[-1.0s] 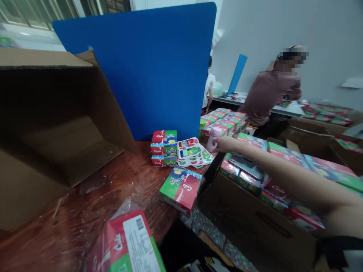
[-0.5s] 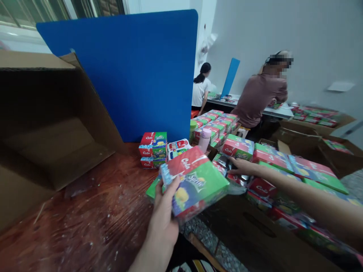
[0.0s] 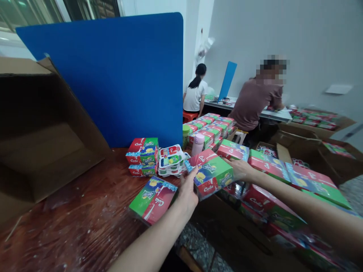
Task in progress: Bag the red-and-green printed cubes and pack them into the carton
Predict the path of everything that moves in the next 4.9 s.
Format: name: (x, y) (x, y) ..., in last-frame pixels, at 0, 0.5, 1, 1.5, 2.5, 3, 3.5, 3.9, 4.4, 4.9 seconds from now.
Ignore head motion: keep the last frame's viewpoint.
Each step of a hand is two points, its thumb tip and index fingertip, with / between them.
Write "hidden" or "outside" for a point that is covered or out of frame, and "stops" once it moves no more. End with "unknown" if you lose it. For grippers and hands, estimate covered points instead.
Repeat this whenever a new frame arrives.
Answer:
bagged red-and-green box: (210, 174) (213, 170) (221, 174) (229, 179) (228, 173) (228, 173) (228, 173) (228, 173) (228, 173) (220, 175)
bagged red-and-green box: (153, 201) (153, 201) (153, 201) (153, 201) (153, 201) (153, 201) (153, 201) (149, 208) (146, 211) (152, 214)
dark smartphone: (227, 167) (238, 158) (248, 151) (198, 150) (168, 151) (169, 150) (173, 150) stops
left hand: (197, 167)/(191, 166) (205, 165)/(196, 165) unknown
right hand: (224, 174)/(221, 163) (238, 168)/(241, 158) (245, 161)/(253, 152) (202, 157)/(205, 149) (163, 153)/(172, 148) (164, 146)/(175, 147) (155, 153)/(163, 148) (161, 186)/(166, 181) (160, 196)/(162, 193) (206, 182)/(215, 159)

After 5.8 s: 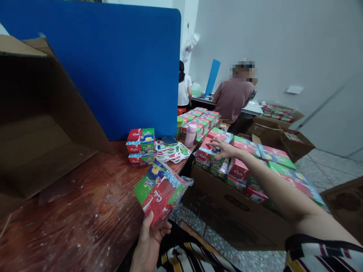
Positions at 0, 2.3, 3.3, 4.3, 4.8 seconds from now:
bagged red-and-green box: (161, 193) (174, 196) (173, 198) (175, 197) (177, 199)
left hand: (155, 210)/(162, 211) (167, 208)/(170, 207) (164, 214)/(169, 215) (168, 210)/(169, 208) (170, 212)/(171, 209)
right hand: (214, 160)/(208, 146) (291, 170)/(299, 168) (234, 169)/(227, 166) (325, 178)/(315, 182) (293, 176)/(301, 173)

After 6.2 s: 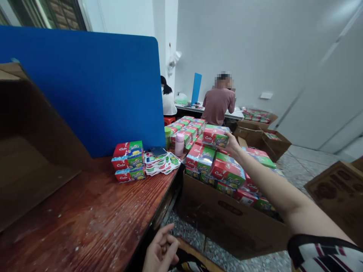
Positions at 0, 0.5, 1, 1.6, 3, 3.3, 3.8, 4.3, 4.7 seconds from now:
bagged red-and-green box: (216, 137) (213, 137) (210, 138) stops
left hand: (175, 239)/(174, 226) (172, 237)/(172, 225) (169, 237)/(169, 226) (167, 238)/(167, 227) (164, 240)/(163, 228) (161, 241)/(162, 229) (161, 240)/(160, 229) outside outside

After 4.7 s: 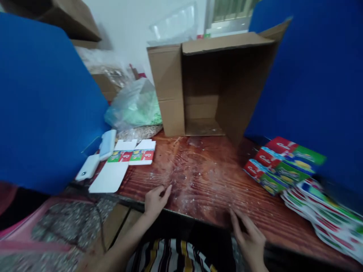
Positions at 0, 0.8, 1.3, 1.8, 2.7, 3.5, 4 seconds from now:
red-and-green printed box: (294, 154) (294, 154) (294, 154) (291, 156) (178, 173) stops
stack of two red-and-green boxes: (273, 174) (273, 174) (273, 174) (273, 174) (269, 173) (258, 171) (260, 173)
left hand: (170, 187)/(167, 197) (174, 189)/(167, 196) (250, 151)/(246, 154) unknown
right hand: (235, 220)/(233, 212) (230, 217)/(225, 210) unknown

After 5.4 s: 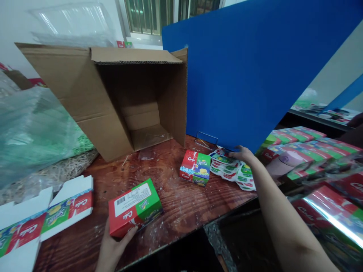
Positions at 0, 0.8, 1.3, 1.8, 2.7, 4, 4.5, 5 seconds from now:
printed soda-can card: hidden hidden hidden hidden (217, 151) (211, 138) (211, 141) (210, 144)

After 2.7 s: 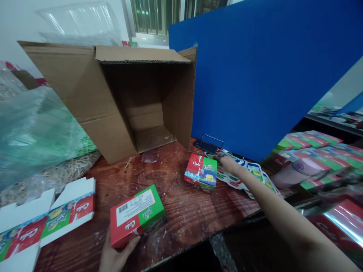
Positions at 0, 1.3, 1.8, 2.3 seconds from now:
printed soda-can card: (223, 155) (217, 141) (217, 144) (216, 147)
right hand: (216, 165)/(214, 163) (225, 133)/(224, 136) unknown

